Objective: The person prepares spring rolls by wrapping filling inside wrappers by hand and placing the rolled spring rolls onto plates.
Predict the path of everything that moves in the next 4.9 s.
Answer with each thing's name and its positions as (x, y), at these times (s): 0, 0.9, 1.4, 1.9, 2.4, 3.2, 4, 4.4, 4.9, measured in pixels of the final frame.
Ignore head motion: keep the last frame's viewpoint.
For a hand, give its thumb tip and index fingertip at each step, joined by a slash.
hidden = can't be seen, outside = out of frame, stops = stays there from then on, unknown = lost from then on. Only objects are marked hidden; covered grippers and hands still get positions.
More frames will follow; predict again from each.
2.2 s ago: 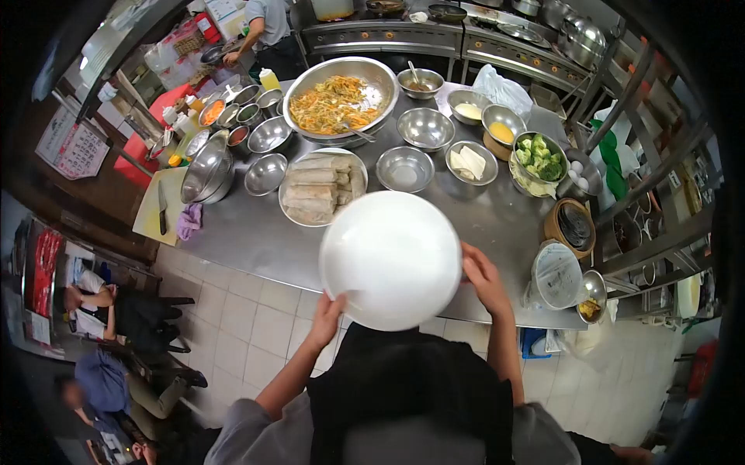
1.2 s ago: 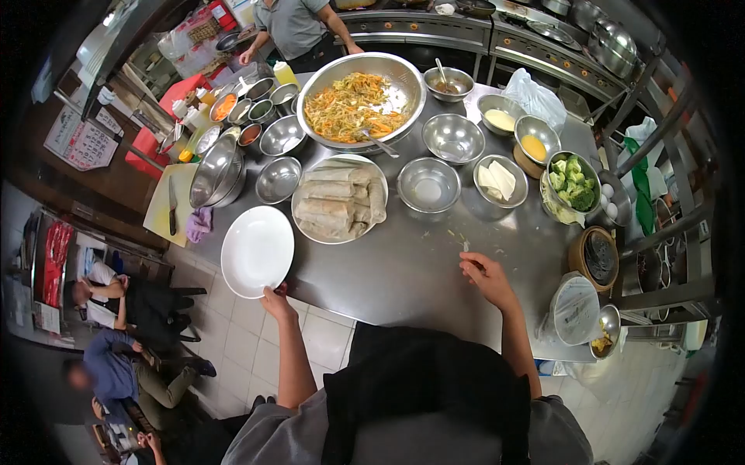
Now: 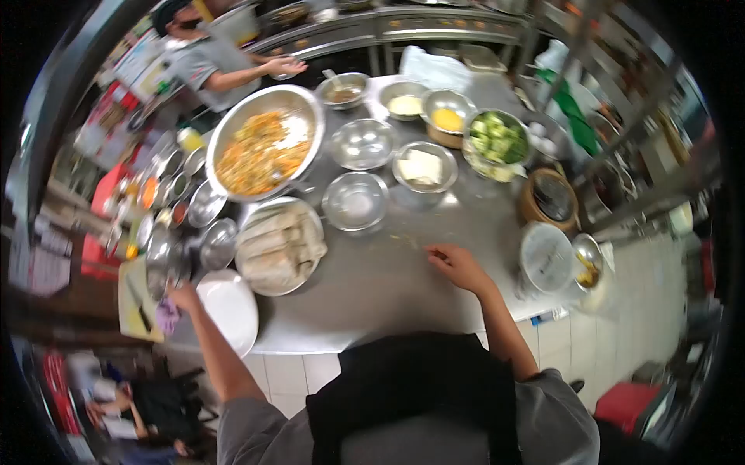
stack of spring roll wrappers: hidden (602, 294) (602, 294) hidden hidden hidden (589, 285) (586, 283) (593, 282)
clear plastic bag: (596, 298) (604, 290) (605, 295) (594, 279) stops
left hand: (182, 279)/(170, 276) (345, 292)/(356, 282) (416, 312)/(428, 306) (495, 335)/(504, 328) (503, 333)/(511, 325) (497, 337)/(505, 329) (498, 344)/(508, 337) stops
right hand: (433, 259)/(429, 250) (631, 292)/(633, 292) (624, 315)/(626, 307) (587, 282)/(594, 276) (598, 285)/(595, 292) (600, 280)/(599, 282) (595, 281)/(592, 285) (596, 281)/(593, 283) (607, 283)/(605, 280)

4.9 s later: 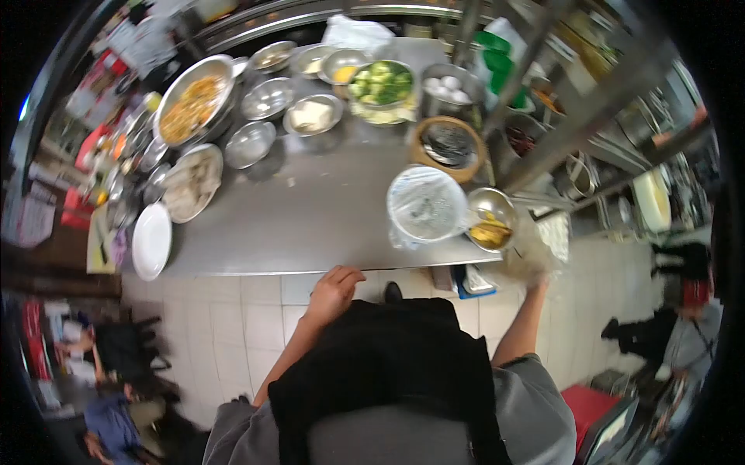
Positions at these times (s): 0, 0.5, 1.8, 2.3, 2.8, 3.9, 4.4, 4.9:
stack of spring roll wrappers: (526, 258) (567, 276) (214, 244) (222, 241) stops
spring roll: hidden hidden (179, 175) (179, 175) (179, 175) (152, 168) (134, 229) (135, 230)
left hand: (351, 285)/(361, 279) (387, 274)/(399, 274) (191, 260)/(179, 255) (183, 255)/(179, 243) (152, 195)/(151, 183) (154, 178)/(157, 164) (139, 241)/(137, 230) (148, 241)/(143, 226)
right hand: (543, 261)/(542, 258) (588, 283)/(595, 277) (229, 226)/(237, 211) (178, 176)/(175, 169) (189, 163)/(193, 157) (163, 164)/(172, 155) (152, 228)/(154, 218) (162, 231)/(157, 221)

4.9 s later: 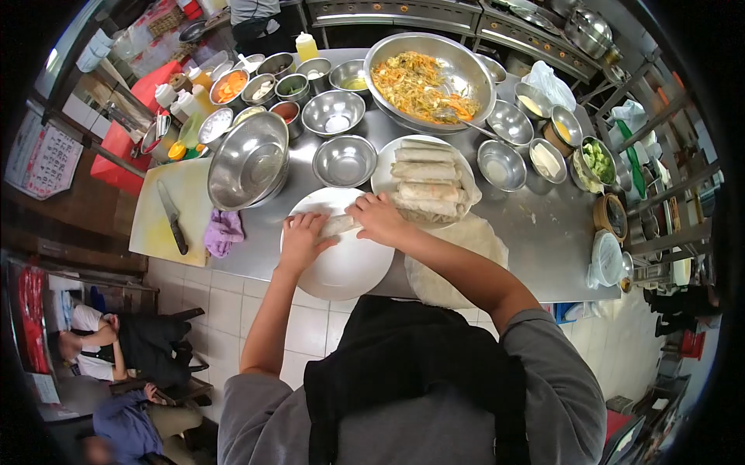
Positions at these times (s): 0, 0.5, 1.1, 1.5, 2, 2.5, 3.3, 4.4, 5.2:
spring roll: (424, 171) (424, 171) (427, 171) (431, 162) (344, 241) (336, 230) stops
spring roll: (428, 192) (428, 192) (428, 192) (428, 192) (428, 192) (428, 192) (425, 193) (326, 205) (338, 203)
left hand: (331, 242)/(326, 218) (334, 236)/(328, 210) (418, 181)/(418, 162) (420, 169)/(420, 153) (335, 253)/(335, 235) (327, 242)/(323, 225) (332, 248)/(322, 219) (315, 217)/(311, 200) (399, 195)/(393, 177)
right hand: (359, 231)/(353, 216) (378, 207)/(371, 184) (442, 181)/(437, 165) (442, 171)/(437, 155) (360, 250)/(356, 233) (349, 237)/(346, 221) (439, 207)/(434, 186) (340, 212)/(336, 199) (449, 183)/(449, 173)

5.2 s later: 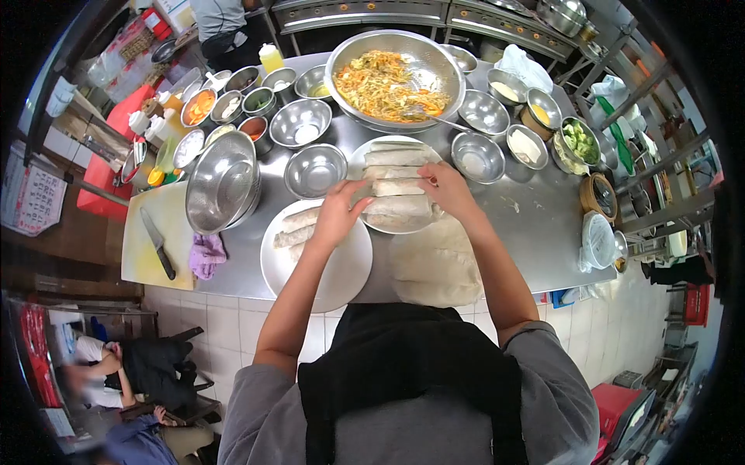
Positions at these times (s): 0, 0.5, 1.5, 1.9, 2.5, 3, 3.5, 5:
spring roll: (397, 187) (401, 187) (368, 207) (319, 268) (318, 262) stops
spring roll: (395, 158) (395, 158) (395, 158) (395, 158) (395, 158) (395, 158) (393, 158) (334, 273)
left hand: (369, 202)/(362, 184) (386, 196)/(371, 182) (357, 220)/(345, 199) (309, 283)/(301, 270) (307, 278)/(301, 262) (316, 252)/(304, 233) (371, 159)/(364, 151) (311, 288)/(307, 271)
right hand: (421, 183)/(420, 173) (414, 195)/(421, 179) (383, 221)/(381, 202) (336, 274)/(327, 258) (341, 268)/(330, 253) (388, 179)/(386, 165) (413, 165)/(414, 149) (357, 279)/(352, 258)

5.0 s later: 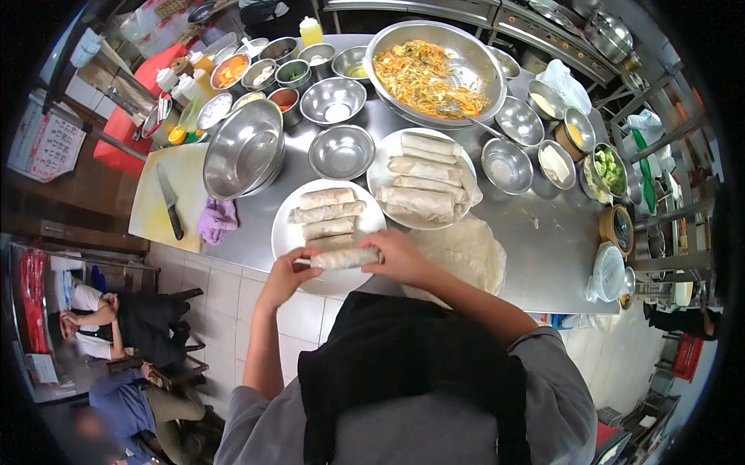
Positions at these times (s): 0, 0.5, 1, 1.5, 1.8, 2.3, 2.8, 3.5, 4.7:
spring roll: (345, 258) (330, 262) stops
spring roll: (425, 170) (425, 170) (425, 170) (425, 170) (425, 170) (422, 173) (427, 163) (332, 271) (337, 271)
left hand: (320, 270)/(318, 251) (313, 274)/(306, 255) (320, 273)/(310, 241) (326, 272)/(315, 241) (332, 258)/(320, 232) (400, 187)/(402, 163) (408, 178)/(410, 156) (318, 288)/(313, 268) (368, 226)/(363, 210)
right hand: (367, 268)/(365, 246) (354, 270)/(353, 247) (351, 267)/(346, 235) (350, 241)/(350, 225) (417, 178)/(417, 163) (437, 184)/(438, 166) (437, 176)/(434, 159) (353, 281)/(349, 265) (440, 204)/(442, 187)

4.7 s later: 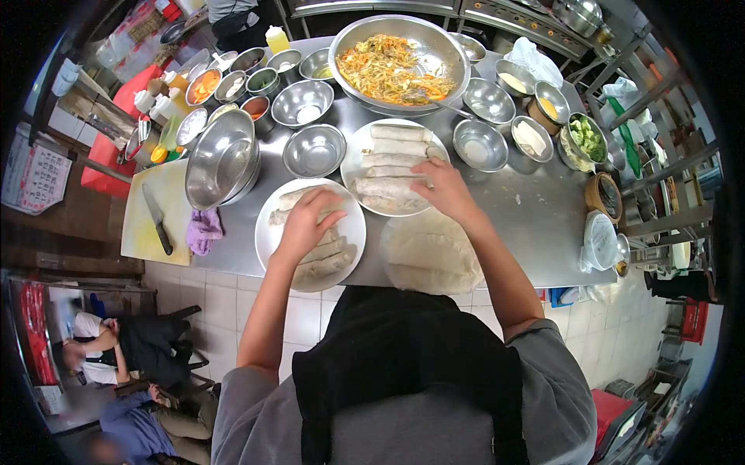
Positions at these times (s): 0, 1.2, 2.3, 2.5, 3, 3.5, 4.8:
spring roll: (389, 187) (396, 169) (257, 246) (263, 242) (265, 236) (283, 240) (283, 240)
spring roll: (390, 203) (390, 203) (390, 203) (390, 203) (390, 203) (390, 203) (407, 200)
left hand: (343, 216)/(337, 202) (366, 161)/(367, 164) (273, 267)/(264, 267) (276, 266)/(267, 265) (283, 255)/(264, 245) (362, 201)/(354, 183) (386, 206)/(380, 186)
right hand: (413, 188)/(413, 171) (413, 159)/(407, 159) (257, 222)/(264, 210) (259, 221)/(263, 208) (262, 216)/(264, 203) (423, 191)/(424, 183) (419, 214)/(416, 190)

